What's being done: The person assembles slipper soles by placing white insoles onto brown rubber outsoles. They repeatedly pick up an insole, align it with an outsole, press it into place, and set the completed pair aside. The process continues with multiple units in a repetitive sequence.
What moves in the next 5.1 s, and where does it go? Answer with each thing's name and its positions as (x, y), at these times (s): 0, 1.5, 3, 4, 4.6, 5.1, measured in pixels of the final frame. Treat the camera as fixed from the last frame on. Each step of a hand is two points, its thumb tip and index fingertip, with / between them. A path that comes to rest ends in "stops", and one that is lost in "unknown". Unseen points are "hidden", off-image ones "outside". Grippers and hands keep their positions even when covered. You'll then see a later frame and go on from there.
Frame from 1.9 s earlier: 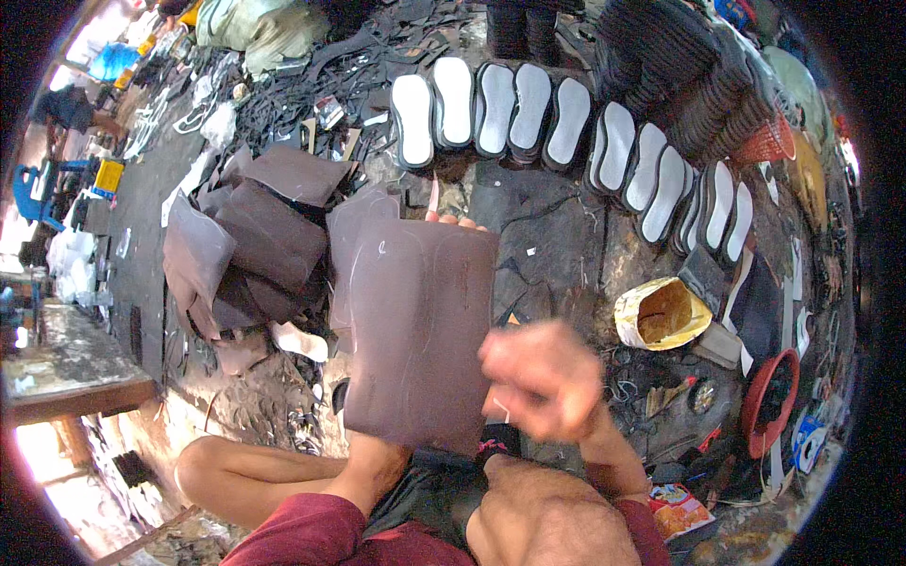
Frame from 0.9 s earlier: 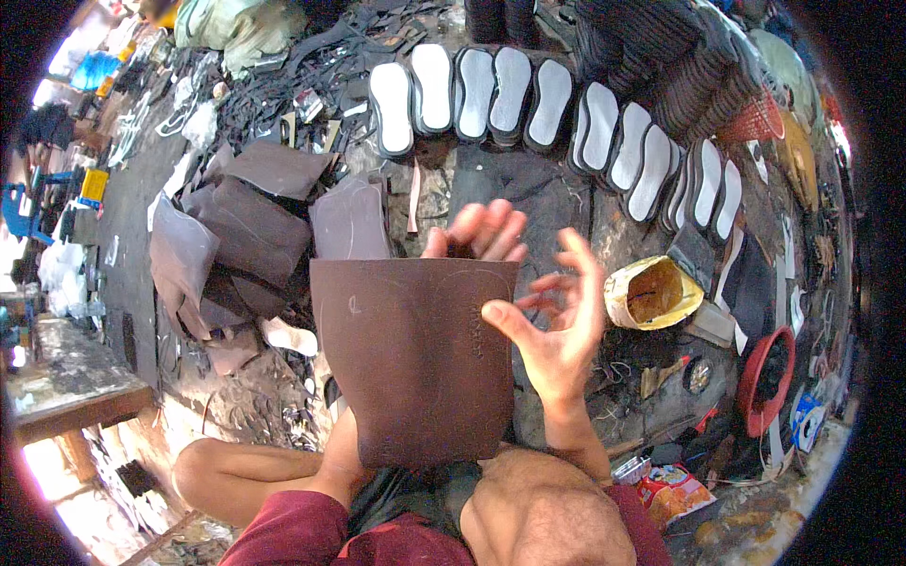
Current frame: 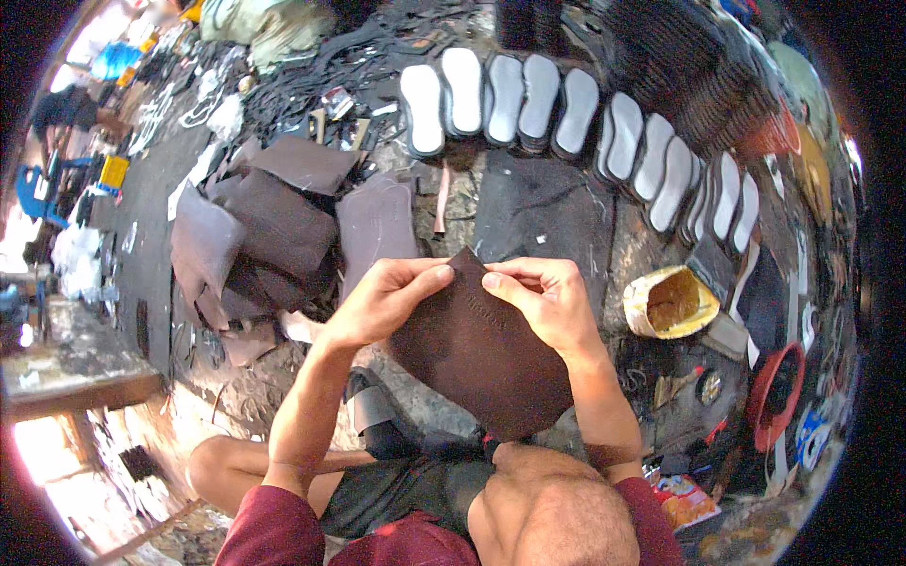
brown rubber sheet with soles attached: (478, 347) (227, 239) stops
brown rubber sheet: (377, 224) (381, 280) (538, 280) stops
white and black insole: hidden hidden hidden hidden (644, 182) (492, 258)
white and black insole: hidden hidden hidden hidden (672, 125) (508, 236)
white and black insole: hidden hidden (720, 198) (738, 153) (588, 175) (372, 256)
left hand: (446, 277)/(459, 269) (395, 244)/(390, 239) (666, 226)/(668, 213) (695, 181)/(696, 194) (587, 196)/(588, 189) (424, 289)/(384, 257)
right hand: (491, 280)/(489, 266) (424, 328)/(428, 302) (719, 252)/(715, 199) (722, 220)/(733, 171) (636, 228)/(646, 189) (494, 320)/(516, 269)

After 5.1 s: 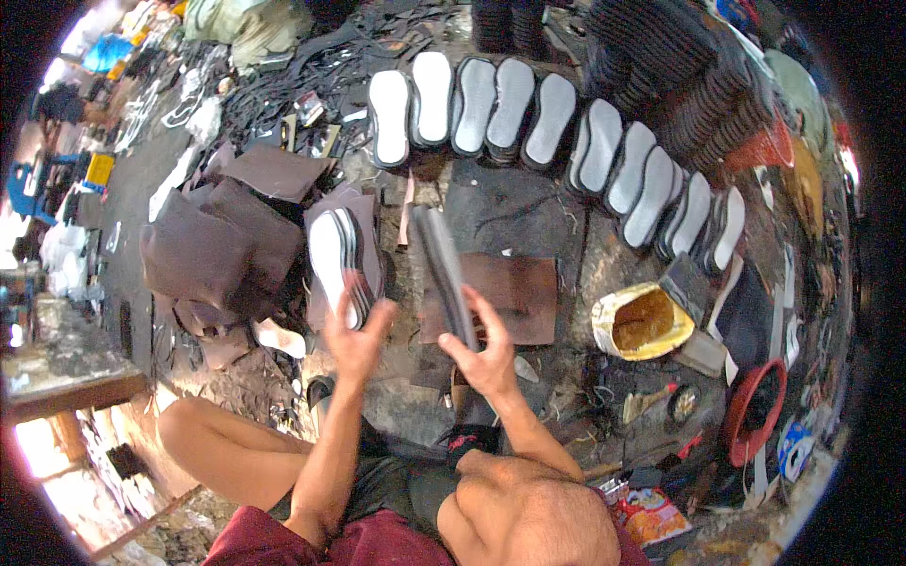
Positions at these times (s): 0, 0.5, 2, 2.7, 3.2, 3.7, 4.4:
brown rubber sheet: (503, 299) (503, 299) (503, 299) (503, 299) (503, 299) (515, 297) (521, 285)
white and black insole: (447, 276) (435, 316) (485, 316) (483, 322) (499, 319) hidden hidden
white and black insole: (435, 276) (387, 345) (375, 375) stops
left hand: (380, 305)/(341, 273) (408, 366)/(412, 336) (432, 318)/(423, 307) (433, 327)/(419, 318) (481, 338)/(488, 320) (460, 297)/(481, 296) (478, 341)/(491, 294)
right hand: (448, 339)/(472, 288) (455, 371)/(460, 330) (547, 317)/(558, 299) (541, 325)/(552, 307) (542, 316)/(551, 302) (527, 348)/(556, 319) (555, 313)/(582, 274)

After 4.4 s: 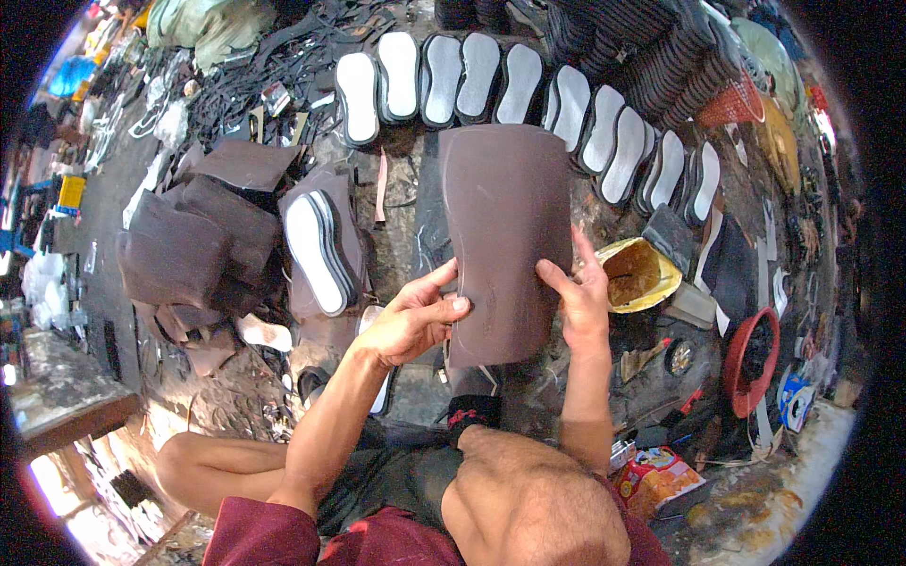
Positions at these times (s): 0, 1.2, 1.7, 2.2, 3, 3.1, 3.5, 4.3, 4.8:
brown rubber sheet: (505, 241) (470, 275) stops
white and black insole: (375, 361) (481, 341) (411, 372) stops
white and black insole: (313, 253) (313, 253) (317, 256) (383, 215) (438, 271) (448, 283) (441, 296) (486, 288) (476, 283)
white and black insole: (335, 250) (335, 250) (334, 249) (286, 269) stops
left hand: (469, 299)/(476, 255) (447, 378)/(453, 357) (357, 306)/(312, 278) (313, 317)/(295, 291) (429, 281)/(416, 240) (436, 291)/(420, 247) (430, 296)/(425, 255) (441, 329)/(438, 298) (427, 298)/(414, 284)
right hand: (543, 265)/(565, 226) (524, 308)/(524, 282) (408, 316)/(407, 290) (415, 244)/(419, 216) (465, 246)/(481, 213) (475, 234)/(488, 210) (508, 203)/(504, 185) (560, 277)/(559, 266) (531, 282)/(543, 266)

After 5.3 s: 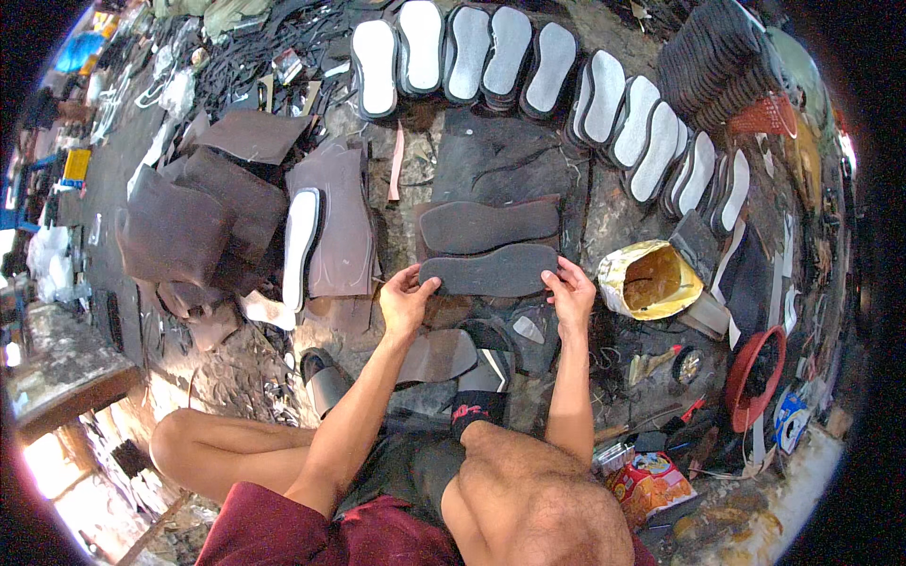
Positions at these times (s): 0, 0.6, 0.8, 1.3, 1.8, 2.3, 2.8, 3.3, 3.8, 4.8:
brown rubber sheet: (488, 248) (496, 246) (465, 239) (365, 318) (330, 397) (366, 340) (440, 316) (432, 333) (171, 226) (156, 274)
white and black insole: (488, 225) (501, 231) (441, 228) (375, 275) (243, 379) hidden hidden hidden hidden hidden
white and black insole: (488, 272) (495, 266) (466, 277) (452, 290) (426, 315) hidden hidden hidden hidden hidden
left hand: (438, 281)/(419, 265) (440, 272)/(423, 257) (409, 247)/(418, 244) (364, 218)/(380, 188) (344, 280)/(399, 244) (364, 265)/(419, 214) (398, 320)/(366, 227) (369, 276)/(386, 254) (218, 280)/(201, 278) (249, 229)/(242, 199)
right hand: (544, 273)/(556, 258) (549, 263)/(562, 252) (508, 302)/(521, 277) (446, 267)/(467, 171) (458, 377)/(465, 388) (453, 297)/(529, 238) (426, 328)/(441, 256) (420, 261)/(416, 242) (429, 374)/(394, 337) (584, 380)/(611, 344)

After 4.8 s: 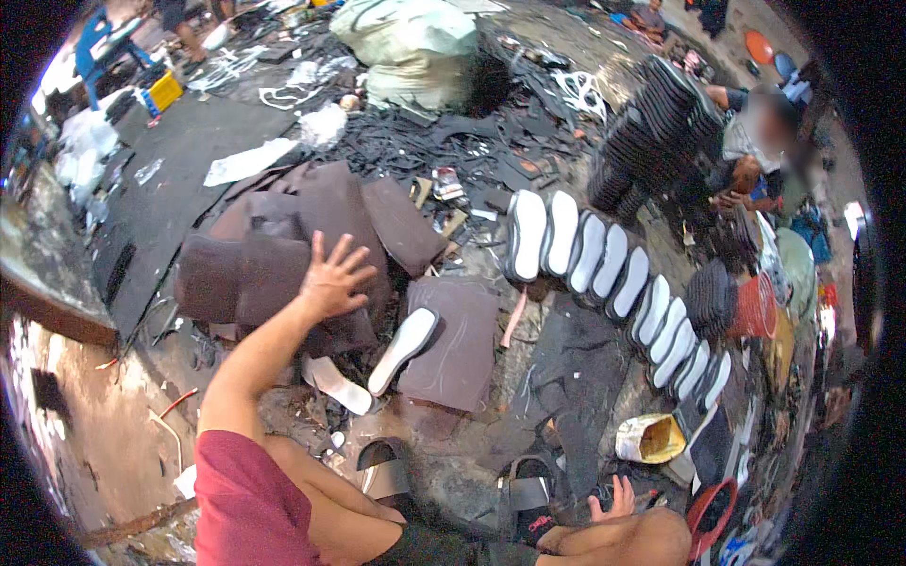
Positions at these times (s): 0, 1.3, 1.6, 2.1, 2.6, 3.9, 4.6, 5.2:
brown rubber sheet: (255, 279) (278, 277) stops
brown rubber sheet: (453, 344) (449, 322) (445, 324) (479, 333) (584, 372) (630, 381) stops
white and black insole: (402, 351) (402, 351) (446, 386) (557, 393) (633, 437) (560, 448) (559, 442) (626, 407)
left hand: (366, 299)/(372, 269) (440, 290)/(437, 275) (437, 291)/(436, 287) (486, 304)/(485, 304) (555, 373)/(578, 360) (447, 338)/(425, 311) (513, 450)/(506, 402) (594, 387)/(588, 370)
right hand: (590, 504)/(616, 479) (528, 467)/(530, 448) (442, 405)/(460, 395) (558, 419)/(569, 403) (608, 472)/(642, 446) (614, 388)/(627, 373) (563, 457)/(588, 430) (678, 429)/(688, 416)

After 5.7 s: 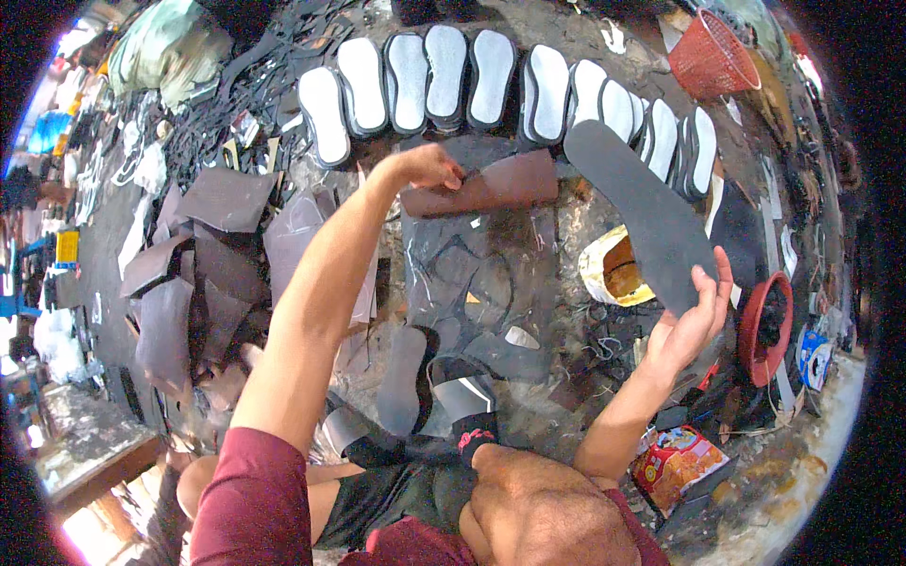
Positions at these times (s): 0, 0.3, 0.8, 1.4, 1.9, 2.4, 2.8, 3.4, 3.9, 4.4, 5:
brown rubber sheet: (488, 187) (490, 214) (475, 209) (475, 209) (475, 209) (510, 208) (507, 242) (482, 247) (457, 241) (453, 233) (488, 281)
white and black insole: (403, 379) (403, 379) (403, 379) (403, 379) (403, 379) (403, 379) (403, 379) (403, 379) (376, 374) (617, 213) (491, 295)
white and black insole: (644, 215) (589, 199) (486, 249) (484, 249) (496, 248) (502, 252) (509, 257) (524, 266) (494, 247) (495, 231) (483, 253)
left hand: (454, 190)/(460, 182) (461, 238)/(471, 214) (426, 257)/(413, 254) (429, 258)/(413, 254) (471, 273)/(478, 252) (446, 236)/(472, 233) (459, 320)/(472, 272) (477, 379)/(465, 334) (408, 376)/(356, 350) (502, 291)/(464, 249) (443, 305)/(438, 292)
right hand: (702, 264)/(717, 248) (657, 233)/(678, 217) (535, 240)/(542, 220) (529, 239)/(538, 220) (532, 248)/(546, 225) (528, 277)/(562, 233) (533, 283)/(550, 240) (575, 217)/(587, 186) (444, 352)/(452, 303) (670, 268)/(691, 246) (554, 288)/(565, 261)

